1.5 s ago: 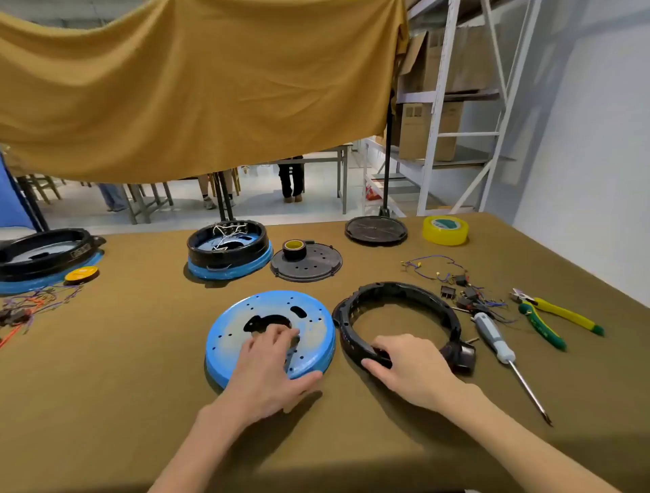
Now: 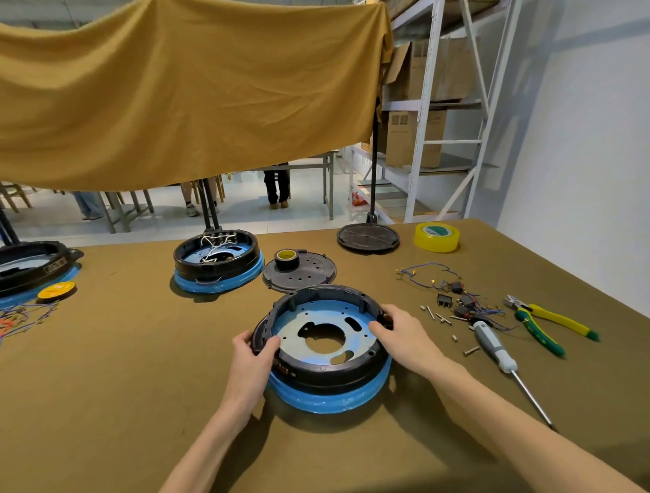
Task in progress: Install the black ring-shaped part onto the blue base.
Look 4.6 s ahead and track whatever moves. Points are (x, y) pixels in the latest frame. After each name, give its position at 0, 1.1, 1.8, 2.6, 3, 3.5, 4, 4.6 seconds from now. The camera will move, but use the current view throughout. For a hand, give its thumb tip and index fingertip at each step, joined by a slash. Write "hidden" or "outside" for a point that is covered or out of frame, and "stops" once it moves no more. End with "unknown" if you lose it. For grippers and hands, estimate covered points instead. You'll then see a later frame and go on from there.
black plastic ring: (324, 337) (343, 333) (348, 334) (347, 330) (347, 332) (347, 334) (351, 324) (349, 312)
blue round base: (326, 349) (348, 344) (348, 344) (348, 344) (348, 344) (347, 345) (350, 328) (348, 310)
left hand: (277, 336)/(253, 328) (289, 322)/(291, 328) (289, 313)/(290, 311) (296, 320)/(294, 323) (294, 320)/(294, 325) (293, 321)/(294, 324) (287, 320)/(287, 305) (286, 320)/(285, 298)
right hand: (370, 320)/(370, 310) (388, 316)/(386, 299) (394, 321)/(395, 308) (391, 308)/(387, 292) (390, 309)/(387, 297) (393, 313)/(387, 302) (409, 309)/(410, 281) (407, 295)/(408, 266)

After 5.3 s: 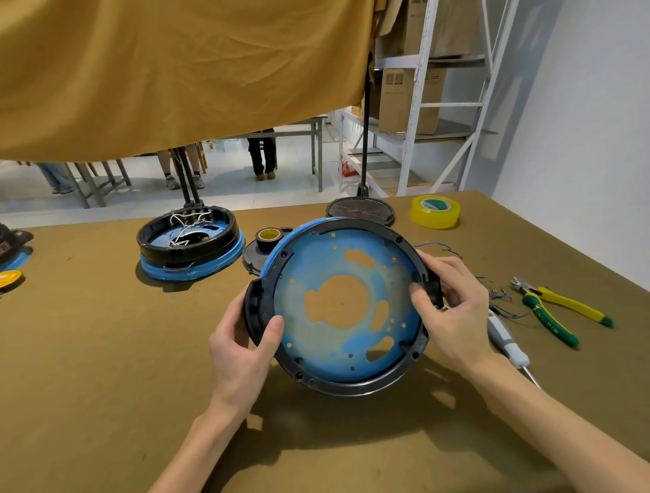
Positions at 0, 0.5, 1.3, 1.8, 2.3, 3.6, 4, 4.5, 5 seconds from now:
black plastic ring: (343, 306) (343, 315) (341, 331) (342, 331) (340, 330) (341, 329) (339, 331) stops
blue round base: (342, 303) (342, 323) (342, 342) stops
small metal nut: hidden hidden hidden hidden hidden (416, 336) (405, 342) (404, 347) hidden
left hand: (278, 315)/(262, 281) (283, 302)/(284, 299) (281, 312)/(275, 293) (308, 322)/(305, 297) (387, 366)/(389, 332) (399, 365)/(399, 321) (399, 367)/(399, 323) (398, 367)/(397, 324) (396, 376)/(404, 342)
right hand: (414, 284)/(416, 250) (401, 291)/(393, 267) (393, 306)/(387, 288) (392, 303)/(391, 284) (410, 290)/(420, 291) (420, 340)/(423, 337) (415, 335)/(402, 333) (414, 342)/(397, 340) (432, 336)/(423, 323)

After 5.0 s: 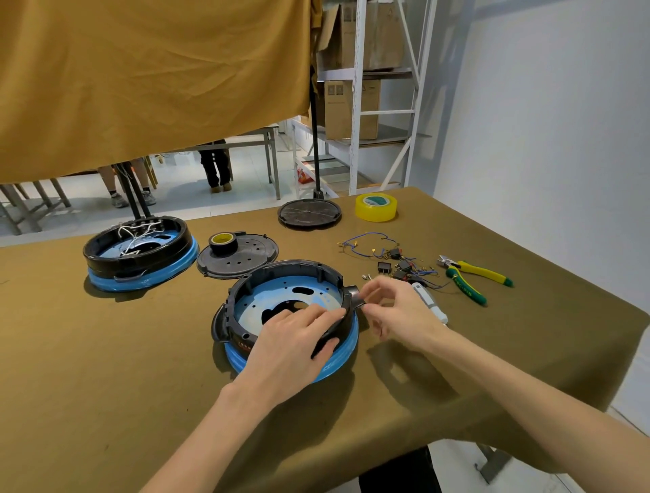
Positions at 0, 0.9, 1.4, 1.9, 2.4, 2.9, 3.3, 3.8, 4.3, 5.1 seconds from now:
black plastic ring: (286, 312) (281, 312) (272, 305) (270, 298) (266, 299) (281, 253) (272, 266) (241, 321) (298, 326) (302, 328)
blue round base: (289, 321) (284, 321) (276, 315) (273, 308) (271, 309) (312, 270) (299, 260) (264, 287) (302, 299) (305, 308)
left hand: (336, 341)/(340, 312) (340, 357)/(338, 304) (329, 343)/(325, 296) (325, 327)/(320, 287) (323, 323)/(316, 282) (320, 274)/(296, 227) (257, 249)/(242, 231) (172, 281)/(204, 304) (237, 300)/(241, 327) (231, 302)/(226, 300)
right hand: (366, 306)/(358, 296) (330, 307)/(351, 313) (317, 299)/(339, 308) (314, 280)/(309, 292) (327, 297)/(318, 291) (328, 233)/(319, 229) (268, 242)/(263, 228) (193, 316)/(194, 284) (236, 333)/(240, 315) (276, 317)/(278, 289)

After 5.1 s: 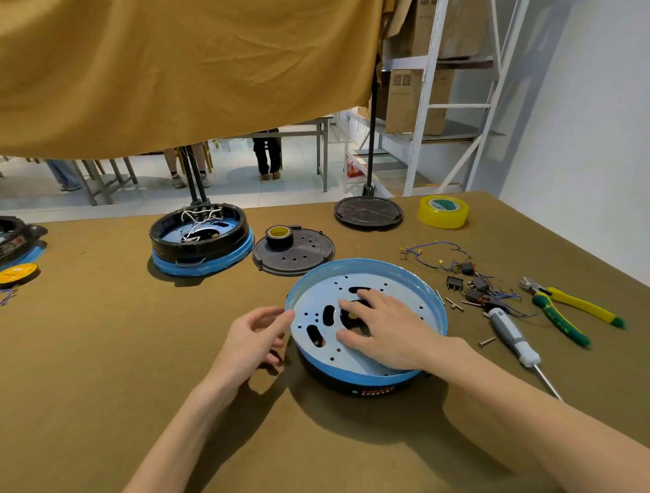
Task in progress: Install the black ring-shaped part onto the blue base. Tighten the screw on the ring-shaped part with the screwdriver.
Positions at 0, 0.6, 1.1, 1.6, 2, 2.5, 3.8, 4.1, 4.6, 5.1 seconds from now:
black plastic ring: (364, 348) (364, 348) (364, 348) (364, 348) (364, 348) (364, 348) (363, 346) (370, 343) (377, 341) (378, 340)
long silver screw: (486, 342) (486, 342) (450, 311) (406, 276) (303, 320) (296, 323) hidden hidden hidden hidden
left hand: (291, 307)/(284, 302) (287, 305)/(287, 284) (292, 307)/(301, 294) (295, 307)/(302, 293) (282, 304)/(290, 287) (285, 309)/(283, 288) (277, 301)/(301, 331) (278, 299)/(296, 318) (289, 287)/(305, 325) (288, 315)/(299, 338)
right hand: (337, 329)/(339, 296) (364, 297)/(362, 284) (488, 343)/(475, 340) (401, 284)/(397, 270) (303, 307)/(299, 304) (296, 313)/(291, 312) (290, 349)/(293, 317) (307, 363)/(299, 318) (314, 363)/(315, 314) (319, 356)/(327, 337)

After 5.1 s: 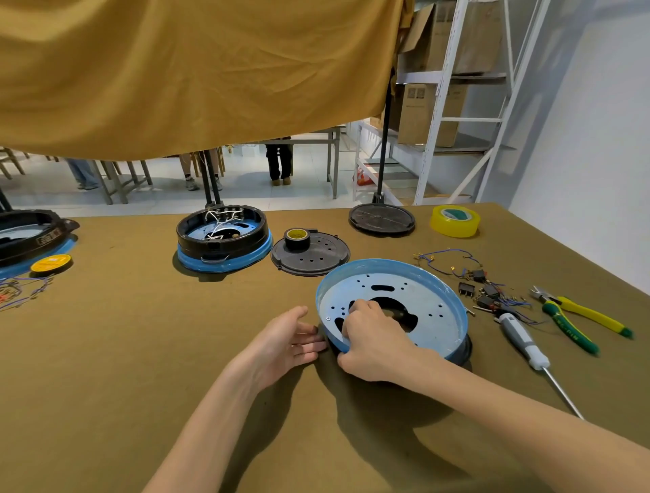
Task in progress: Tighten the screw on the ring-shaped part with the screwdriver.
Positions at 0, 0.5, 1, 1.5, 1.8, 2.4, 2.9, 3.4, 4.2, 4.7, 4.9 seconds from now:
black plastic ring: (394, 338) (399, 333) (400, 334) (399, 334) (393, 332) (395, 331) (391, 323) (395, 326) stops
blue round base: (392, 313) (398, 308) (400, 309) (398, 310) (398, 308) (395, 307) (394, 301) stops
grey-handled screwdriver: (537, 359) (537, 359) (537, 359) (537, 359) (537, 359) (507, 318) (410, 246) (362, 229) (363, 231) (353, 235) (355, 234)
left hand: (309, 311)/(318, 333) (324, 318)/(339, 332) (330, 330)/(337, 332) (345, 304)/(340, 334) (344, 301)/(336, 330) (342, 302)/(331, 329) (346, 292)/(338, 327) (342, 292)/(339, 326) stops
right hand: (339, 350)/(347, 332) (345, 339)/(351, 327) (339, 343)/(353, 322) (337, 343)/(346, 318) (393, 291)/(395, 293) (509, 329)/(517, 313) (388, 205)/(388, 206) (360, 191)/(358, 200) (360, 197)/(358, 204) (342, 204)/(350, 209) (332, 205)/(354, 196)

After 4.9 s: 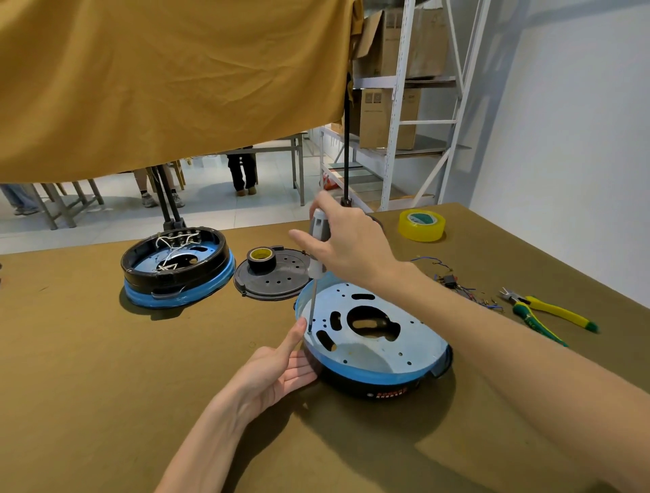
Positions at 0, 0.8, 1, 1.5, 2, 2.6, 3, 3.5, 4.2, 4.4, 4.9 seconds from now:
right hand: (290, 230)/(315, 217) (322, 254)/(328, 247) (316, 261)/(321, 243) (302, 256)/(307, 242) (304, 257)/(305, 239) (313, 259)/(306, 236) (301, 258)/(303, 238) (303, 257)/(311, 242) (297, 254)/(324, 245) (307, 259)/(318, 245) (309, 263)/(313, 243)

